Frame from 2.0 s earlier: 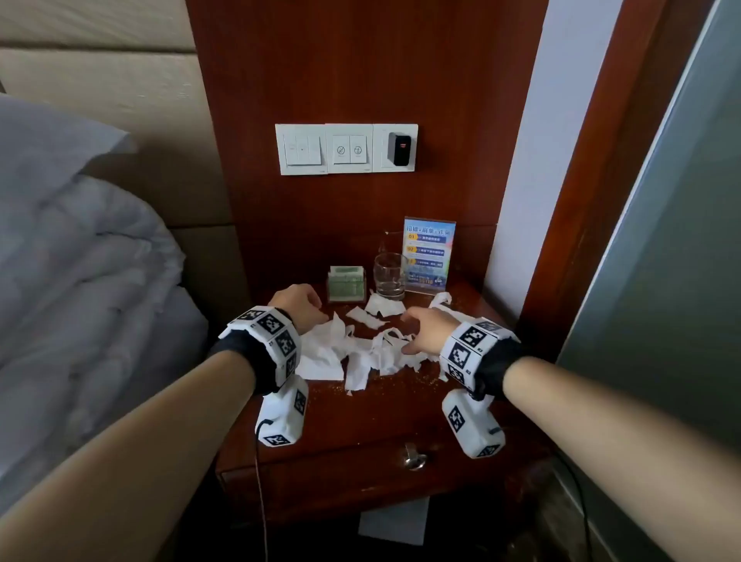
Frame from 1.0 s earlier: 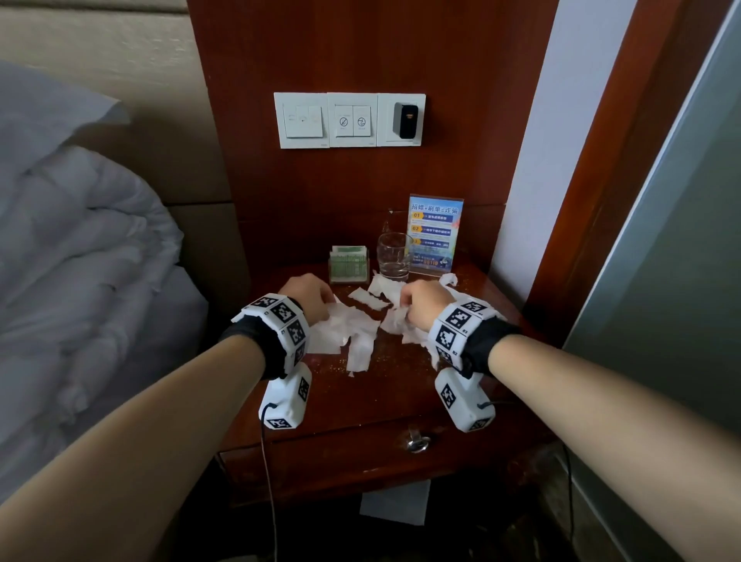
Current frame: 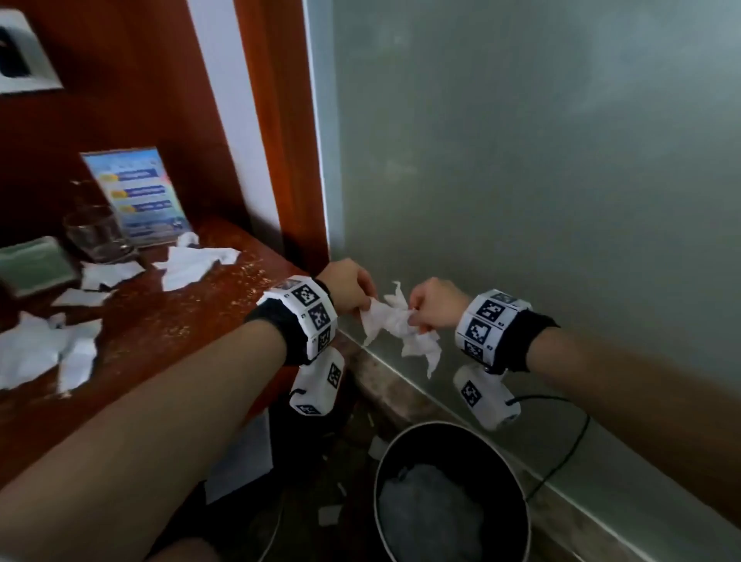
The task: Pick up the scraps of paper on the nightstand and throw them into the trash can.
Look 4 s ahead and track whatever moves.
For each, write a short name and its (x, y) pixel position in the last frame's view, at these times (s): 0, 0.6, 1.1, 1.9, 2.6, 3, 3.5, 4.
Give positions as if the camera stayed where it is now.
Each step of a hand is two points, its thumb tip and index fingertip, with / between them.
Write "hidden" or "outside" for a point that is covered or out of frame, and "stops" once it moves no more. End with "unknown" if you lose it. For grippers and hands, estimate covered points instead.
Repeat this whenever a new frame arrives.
crumpled white paper scraps: (397, 324) (436, 468) hidden hidden hidden hidden hidden hidden
torn white paper scraps: (191, 264) (191, 264) (191, 264) (170, 268) (184, 243) (318, 261) (484, 416) (468, 502)
white paper scrap: hidden hidden hidden outside outside (261, 266) (427, 382) (421, 486)
left hand: (363, 305)/(373, 301) (419, 447)/(424, 445) (379, 298)/(376, 297) outside outside (261, 244)/(277, 244) (434, 368)/(437, 363) (430, 442)/(431, 425)
right hand: (413, 320)/(412, 325) (468, 461)/(465, 446) (393, 321)/(400, 320) (174, 274)/(173, 249) (198, 241)/(203, 240) (329, 268)/(328, 275) (473, 405)/(471, 399) (466, 466)/(467, 455)

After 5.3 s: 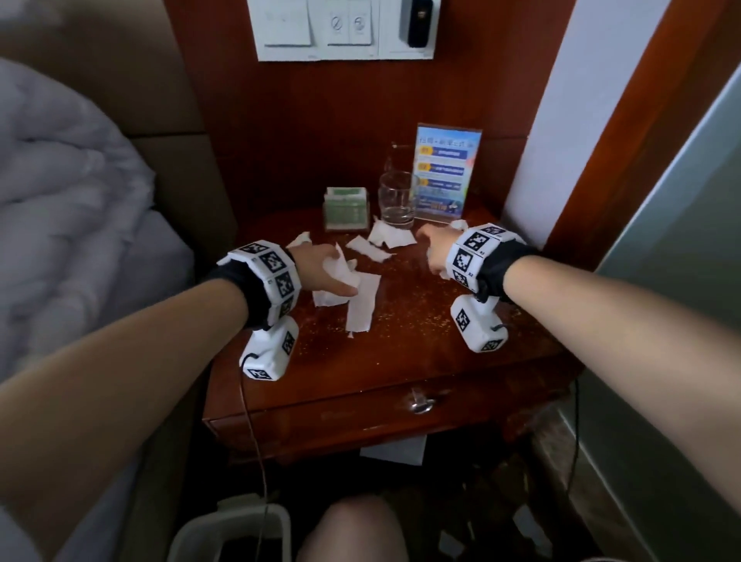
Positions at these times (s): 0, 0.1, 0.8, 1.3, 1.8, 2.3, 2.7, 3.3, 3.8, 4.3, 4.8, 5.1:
large white paper scraps: (345, 286) (354, 290) (405, 264) (684, 412) outside hidden hidden hidden hidden hidden hidden hidden
small white paper scrap: hidden hidden (488, 280) (716, 466) outside hidden hidden hidden hidden hidden hidden hidden
flat white paper scraps: (386, 239) (386, 239) (386, 239) (386, 239) (386, 239) (386, 239) (386, 239) (386, 239) (367, 243) (397, 251) (586, 337) (666, 478)
small white paper scrap: (300, 240) (300, 240) (300, 240) hidden hidden hidden hidden hidden (321, 273) (336, 268) (430, 373) (496, 447)
left hand: (357, 289)/(334, 252) (366, 302)/(345, 259) (398, 255)/(407, 251) (666, 409)/(674, 388) outside (657, 417)/(655, 398) (399, 256)/(399, 253) (326, 257)/(313, 232) (323, 271)/(327, 267) (340, 266)/(344, 268) (512, 317)/(525, 326) (618, 439)/(635, 444)
right hand: (430, 259)/(422, 237) (423, 261)/(418, 239) (487, 272)/(480, 262) (725, 467)/(723, 461) outside (688, 434)/(696, 453) (475, 253)/(485, 247) (403, 244)/(426, 220) (371, 261)/(376, 228) (414, 245)/(406, 245) (606, 343)/(588, 335) (695, 496)/(673, 474)

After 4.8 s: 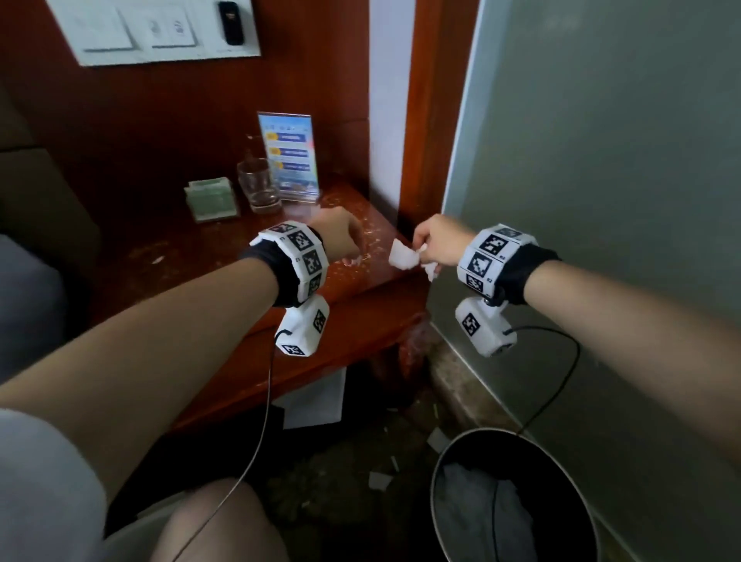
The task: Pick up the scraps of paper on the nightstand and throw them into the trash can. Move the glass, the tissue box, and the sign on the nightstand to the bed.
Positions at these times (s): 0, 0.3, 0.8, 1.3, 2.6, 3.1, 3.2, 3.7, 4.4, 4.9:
flat white paper scraps: (405, 256) (484, 349) (517, 462) hidden hidden hidden hidden hidden hidden hidden
small white paper scrap: (309, 322) (378, 370) (494, 451) hidden hidden hidden hidden hidden hidden hidden
clear drinking glass: (261, 185) (261, 185) (261, 185) (261, 185) (258, 185) (266, 196) (267, 195) (263, 195) (264, 194) (236, 191)
small green tissue box: (212, 199) (212, 199) hidden hidden (212, 200) (215, 198) (215, 195) (216, 197) (215, 197) (172, 212)
left hand: (350, 253)/(359, 257) (441, 326)/(454, 327) (486, 436)/(492, 435) (481, 371)/(479, 366) (201, 221)/(189, 186) (203, 210)/(197, 188) (199, 207)/(196, 182) (199, 206)/(197, 184) (208, 206)/(204, 201) (156, 211)/(156, 211)
right hand: (422, 258)/(410, 256) (500, 353)/(489, 345) (535, 470)/(529, 456) (512, 414)/(522, 414) (256, 200)/(265, 180) (269, 199)/(276, 186) (269, 199)/(276, 189) (269, 204)/(274, 195) (271, 205)/(277, 194) (233, 191)/(239, 186)

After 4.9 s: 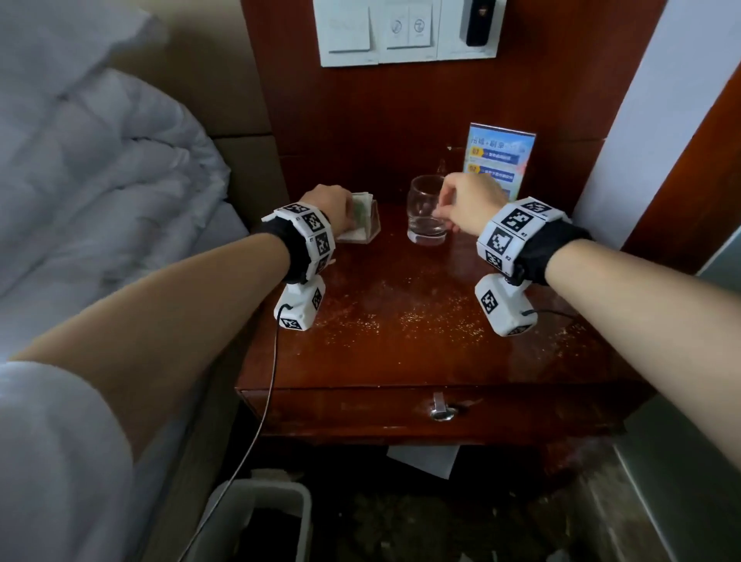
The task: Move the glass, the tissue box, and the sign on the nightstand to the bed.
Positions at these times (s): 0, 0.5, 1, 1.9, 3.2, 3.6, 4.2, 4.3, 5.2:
clear drinking glass: (427, 211) (215, 218) outside outside hidden hidden hidden hidden outside
small green tissue box: (359, 218) (105, 297) hidden outside hidden hidden hidden hidden outside
blue sign in acrylic stand: (497, 168) (497, 168) hidden hidden (493, 180) (487, 176) (446, 166) (426, 163) hidden
left hand: (349, 218)/(348, 216) (127, 262)/(109, 279) outside outside (367, 228)/(353, 231) (349, 242)/(338, 244) (339, 230)/(326, 227) (336, 220)/(320, 209) outside
right hand: (427, 215)/(436, 212) (234, 199)/(243, 196) outside outside (492, 199)/(523, 187) (478, 183)/(510, 171) (466, 157)/(476, 169) (451, 152)/(461, 166) outside

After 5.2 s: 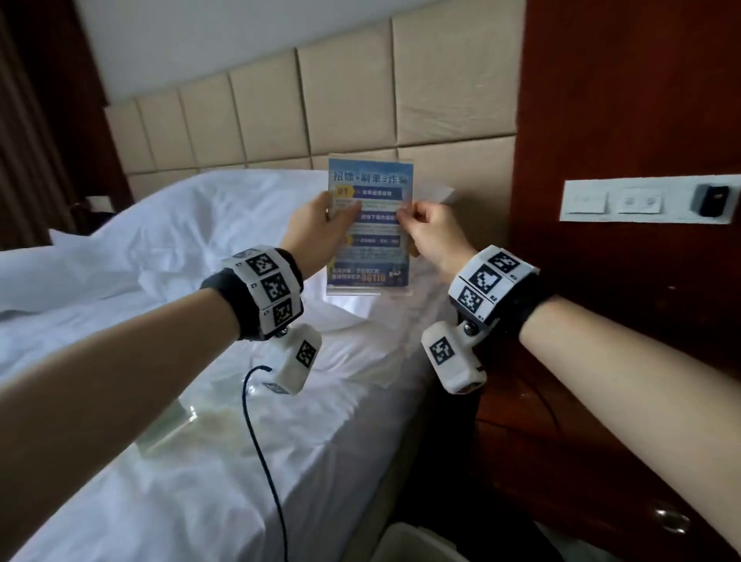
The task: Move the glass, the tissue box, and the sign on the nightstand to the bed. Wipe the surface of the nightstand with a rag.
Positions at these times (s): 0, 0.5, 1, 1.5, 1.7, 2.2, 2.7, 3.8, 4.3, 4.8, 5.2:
blue sign in acrylic stand: (369, 226) (73, 304) outside outside outside outside hidden hidden hidden hidden hidden
gray-brown rag: hidden hidden hidden hidden hidden outside outside outside outside (404, 472) (473, 401)
left hand: (357, 198)/(355, 204) (97, 263)/(112, 286) outside/(15, 394) (77, 326)/(61, 337) (225, 319)/(213, 323) (416, 462)/(402, 466) outside outside outside (413, 430)/(413, 423) (480, 368)/(483, 360)
right hand: (395, 208)/(395, 223) (168, 289)/(169, 304) (69, 427)/(62, 428) (149, 411)/(149, 413) (243, 403)/(246, 409) (432, 461)/(437, 468) (456, 547)/(460, 552) outside (453, 557)/(456, 561) (446, 436)/(444, 434) (512, 342)/(512, 348)

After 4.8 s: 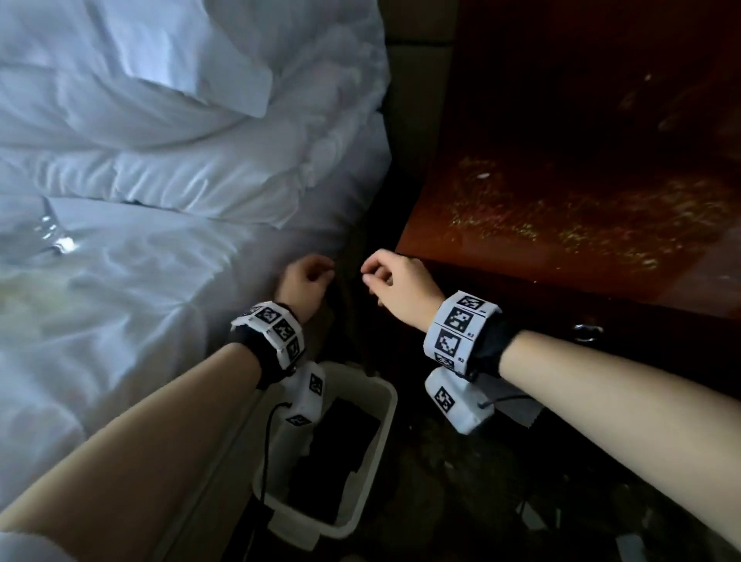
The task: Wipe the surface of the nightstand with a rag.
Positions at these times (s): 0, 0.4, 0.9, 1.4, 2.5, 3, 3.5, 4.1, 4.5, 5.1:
gray-brown rag: (322, 319) (398, 233) (420, 220) (424, 206) (461, 239) (451, 211) (455, 175) (455, 157) (458, 151) (465, 145)
left hand: (329, 274)/(330, 268) (409, 190)/(414, 180) (410, 217)/(446, 190) (437, 219)/(455, 186) (472, 233)/(482, 218) (461, 214)/(466, 192) (460, 178)/(453, 163) (459, 161)/(447, 142) (464, 155)/(452, 135) (472, 152)/(458, 139)
right hand: (364, 277)/(363, 275) (453, 148)/(454, 157) (470, 175)/(475, 180) (488, 182)/(490, 183) (541, 194)/(542, 196) (533, 178)/(534, 179) (517, 167)/(521, 167) (534, 176)/(537, 146) (526, 177)/(520, 141) (529, 179)/(521, 144)

